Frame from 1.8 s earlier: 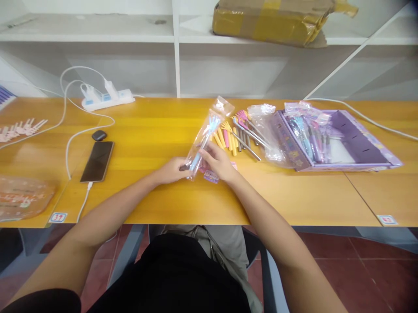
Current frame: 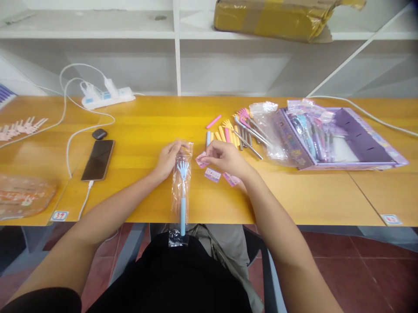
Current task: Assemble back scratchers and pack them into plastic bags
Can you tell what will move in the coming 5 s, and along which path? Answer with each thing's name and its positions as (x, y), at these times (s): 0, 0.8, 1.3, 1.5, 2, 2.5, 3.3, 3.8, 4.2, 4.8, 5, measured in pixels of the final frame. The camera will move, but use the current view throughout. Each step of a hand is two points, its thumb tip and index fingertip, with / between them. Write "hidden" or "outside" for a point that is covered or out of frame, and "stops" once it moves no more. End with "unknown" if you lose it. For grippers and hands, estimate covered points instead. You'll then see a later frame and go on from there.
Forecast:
blue back scratcher in clear plastic bag: (182, 191) (184, 201) stops
pink label card: (202, 160) (197, 147) (196, 150) (195, 152) (194, 154) (196, 151) (193, 154) (196, 151) (197, 152) (193, 156) (194, 157)
left hand: (182, 141)/(187, 148) (195, 156)/(197, 156) (198, 160)/(200, 154) (198, 161)/(200, 156) (198, 161)/(199, 155) (199, 161)/(200, 156) (199, 162)/(198, 158) (199, 162)/(199, 156) (199, 162)/(200, 155) (198, 162)/(197, 160) (198, 163)/(198, 159)
right hand: (201, 159)/(210, 158) (201, 149)/(204, 146) (201, 151)/(201, 147) (202, 153)/(199, 150) (202, 153)/(197, 151) (202, 149)/(204, 150) (198, 155)/(200, 154) (201, 150)/(204, 150) (202, 150)/(203, 153) (201, 152)/(197, 149) (202, 149)/(200, 148)

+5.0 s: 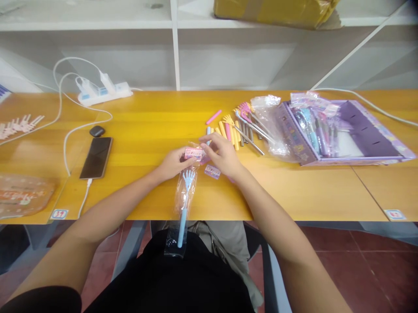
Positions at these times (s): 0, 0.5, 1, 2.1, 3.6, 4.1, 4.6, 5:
blue back scratcher in clear plastic bag: (184, 198) (188, 197) (188, 199) (187, 198) (192, 170) hidden (390, 65) (347, 118)
pink label card: (193, 153) (198, 150) (197, 156) (193, 154) (178, 130) outside (337, 44) (314, 92)
left hand: (198, 159)/(197, 155) (200, 165)/(198, 143) (200, 166)/(202, 150) (198, 162)/(196, 150) (186, 143)/(181, 136) (173, 129)/(178, 134) (179, 135)/(182, 137) (179, 138)/(182, 140)
right hand: (201, 145)/(199, 144) (205, 141)/(205, 145) (204, 141)/(204, 146) (197, 152)/(198, 152) (188, 167)/(195, 164) (290, 86)/(287, 84) unknown

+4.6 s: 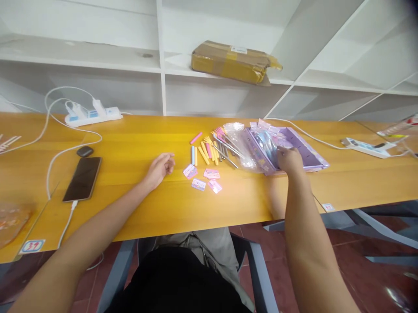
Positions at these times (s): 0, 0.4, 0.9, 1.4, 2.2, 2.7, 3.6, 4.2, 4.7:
blue back scratcher in clear plastic bag: (273, 130) (268, 149) stops
pink label card: (270, 101) (264, 126) stops
telescopic metal rod with blue claw: hidden hidden hidden hidden (230, 149) (230, 149) (230, 146) (196, 161) (191, 163)
left hand: (172, 156)/(173, 157) (172, 158)/(173, 159) (173, 160)/(174, 163) (175, 161)/(175, 164) (176, 162)/(176, 165) (176, 161)/(176, 166) (177, 163)/(177, 166) (175, 162)/(174, 166) (172, 160)/(171, 164)

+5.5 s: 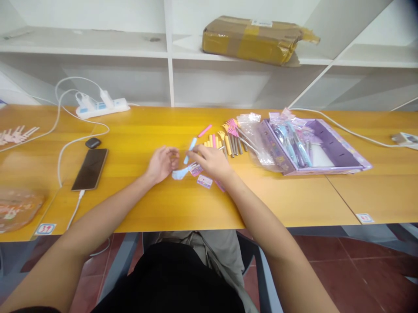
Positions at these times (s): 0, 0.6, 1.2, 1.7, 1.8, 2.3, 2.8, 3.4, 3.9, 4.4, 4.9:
telescopic metal rod with blue claw: (197, 164) (225, 159) (228, 148) (228, 148) (228, 148) (227, 150) (225, 151) (220, 155) (218, 156) (213, 160) (214, 160)
light blue handle grip: (190, 150) (180, 159) (187, 165) (188, 166) stops
left hand: (169, 146)/(175, 152) (183, 160)/(184, 163) (191, 165)/(188, 173) (192, 167)/(190, 174) (192, 168)/(190, 175) (191, 168)/(189, 175) (191, 169)/(189, 175) (191, 169)/(190, 175) (191, 169)/(186, 177) (192, 169)/(185, 178) (192, 169)/(190, 177)
right hand: (194, 156)/(185, 153) (216, 150)/(201, 142) (224, 135)/(215, 148) (222, 137)/(216, 147) (221, 137)/(217, 147) (218, 145)/(214, 150) (214, 148)/(211, 153) (205, 150)/(201, 155) (200, 152)/(191, 151) (193, 156)/(181, 154) (197, 162)/(188, 154)

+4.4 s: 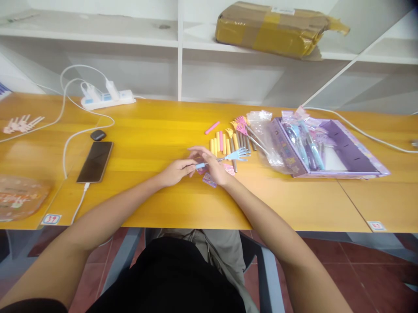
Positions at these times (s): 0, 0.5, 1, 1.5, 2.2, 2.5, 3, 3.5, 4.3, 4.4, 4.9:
telescopic metal rod with blue claw: (223, 158) (224, 158) (222, 157) (219, 158) (217, 160) (217, 160) (214, 147) (222, 162) (227, 168) (225, 168) (232, 160)
light blue handle grip: (197, 166) (197, 166) (196, 165) (195, 166) (195, 167) (195, 167) (190, 153) (191, 164) (193, 167) (191, 167) (125, 153)
left hand: (199, 167)/(191, 175) (200, 167)/(196, 174) (199, 166)/(197, 173) (199, 166)/(194, 175) (199, 166)/(192, 176) (199, 166)/(192, 175) (194, 157)/(194, 157) (193, 169)/(196, 162) (194, 172)/(189, 166) (192, 172)/(187, 166) (125, 157)/(124, 154)
right hand: (201, 153)/(189, 151) (206, 160)/(196, 151) (220, 144)/(196, 142) (217, 146)/(194, 143) (215, 148)/(192, 144) (213, 148)/(192, 145) (224, 158)/(226, 129) (233, 158)/(225, 156) (244, 169)/(236, 170) (244, 169)/(237, 173) (333, 167)/(315, 169)

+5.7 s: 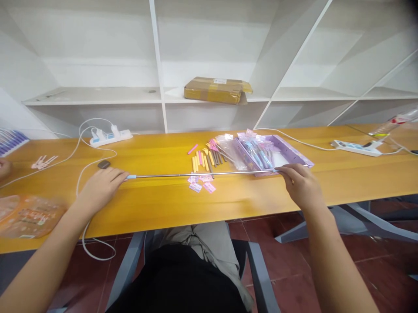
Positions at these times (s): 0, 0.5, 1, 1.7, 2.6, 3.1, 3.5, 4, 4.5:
telescopic metal rod with blue claw: (209, 174) (208, 174) (198, 182) (194, 182) (202, 173) (208, 185) (210, 189) (208, 181) (193, 196)
light blue handle grip: (128, 177) (164, 177) (179, 182) (179, 182) (153, 173) (131, 186) (131, 188) (164, 184) (178, 197)
left hand: (123, 180)/(128, 179) (161, 180)/(164, 179) (177, 184)/(177, 183) (180, 183)/(178, 183) (151, 176)/(153, 176) (128, 188)/(135, 187) (130, 191)/(132, 190) (164, 188)/(164, 188) (180, 200)/(180, 199)
right hand: (279, 172)/(274, 171) (245, 173)/(237, 172) (205, 182)/(201, 181) (204, 182)/(197, 182) (242, 175)/(237, 177) (274, 185)/(271, 185) (278, 188)/(276, 188) (242, 179)/(238, 180) (200, 196)/(196, 195)

